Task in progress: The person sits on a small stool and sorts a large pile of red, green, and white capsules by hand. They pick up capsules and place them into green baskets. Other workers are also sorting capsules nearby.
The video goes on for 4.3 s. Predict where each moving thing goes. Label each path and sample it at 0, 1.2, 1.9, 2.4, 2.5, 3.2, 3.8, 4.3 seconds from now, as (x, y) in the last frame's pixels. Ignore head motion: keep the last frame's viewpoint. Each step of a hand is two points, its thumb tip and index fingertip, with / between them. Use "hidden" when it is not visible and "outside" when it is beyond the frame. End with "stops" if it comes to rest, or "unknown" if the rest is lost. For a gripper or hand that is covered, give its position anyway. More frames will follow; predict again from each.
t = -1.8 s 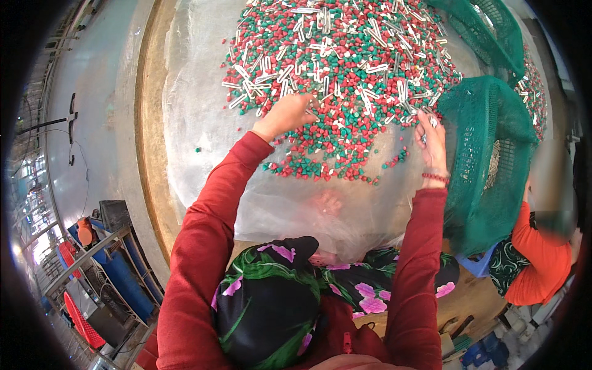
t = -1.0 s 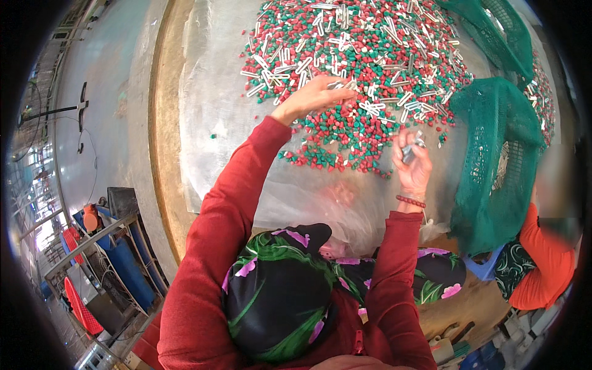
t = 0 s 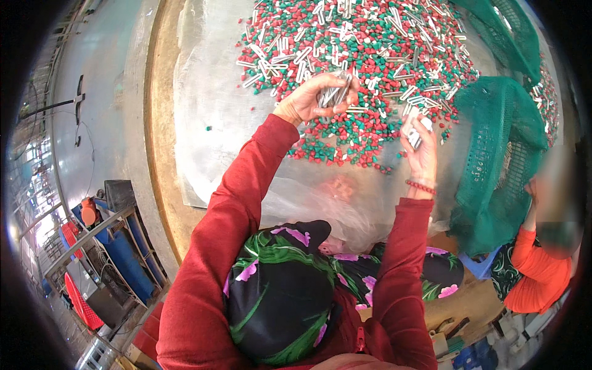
bunch of silver metal clips: (418, 132) (400, 141) (380, 162) (379, 169) (379, 162) (457, 175) (503, 161) hidden
left hand: (346, 83)/(357, 87) (279, 102)/(276, 94) (288, 114)/(280, 106) (278, 110)/(271, 100) (274, 105)/(267, 98) (440, 182)/(469, 180) (382, 101)/(404, 91) (358, 83)/(374, 71)
right hand: (412, 122)/(411, 115) (400, 136)/(396, 121) (379, 151)/(379, 144) (389, 156)/(383, 145) (389, 151)/(384, 138) (470, 164)/(463, 145) (507, 157)/(514, 151) (509, 154)/(512, 155)

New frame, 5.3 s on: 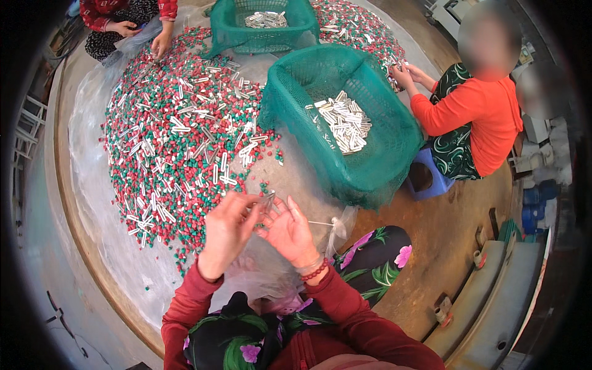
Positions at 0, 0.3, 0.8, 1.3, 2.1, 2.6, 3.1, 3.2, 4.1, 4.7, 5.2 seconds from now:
bunch of silver metal clips: hidden hidden hidden (234, 156) (216, 197) (230, 197) (228, 190) (227, 188) (224, 178) (223, 172) (202, 179)
left hand: (255, 212)/(255, 203) (281, 234)/(277, 224) (231, 216)/(221, 203) (169, 211)/(155, 204) (190, 207)/(200, 203) (208, 211)/(213, 208) (229, 226)/(222, 214) (226, 209)/(219, 195) (172, 209)/(171, 204) (209, 208)/(204, 211) (191, 202)/(186, 196)
right hand: (287, 198)/(271, 195) (301, 186)/(289, 182) (385, 124)/(365, 117) (230, 161)/(222, 145) (215, 191)/(212, 185) (235, 187)/(235, 189) (238, 202)/(219, 207) (244, 199)/(228, 202) (230, 180)/(227, 170) (223, 181)/(225, 177) (204, 184)/(199, 173)

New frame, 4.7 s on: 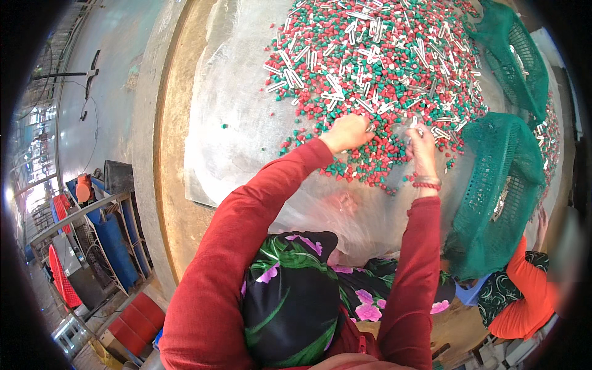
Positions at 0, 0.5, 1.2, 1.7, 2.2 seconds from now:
bunch of silver metal clips: (417, 128) (395, 109) (408, 174) (376, 179) (506, 197)
left hand: (375, 135)/(365, 130) (364, 111)/(365, 102) (332, 98)/(324, 98) (357, 125)/(348, 119) (410, 161)/(433, 145)
right hand: (410, 134)/(413, 132) (392, 114)/(396, 102) (417, 161)/(408, 163) (403, 167)/(387, 152) (513, 209)/(516, 186)

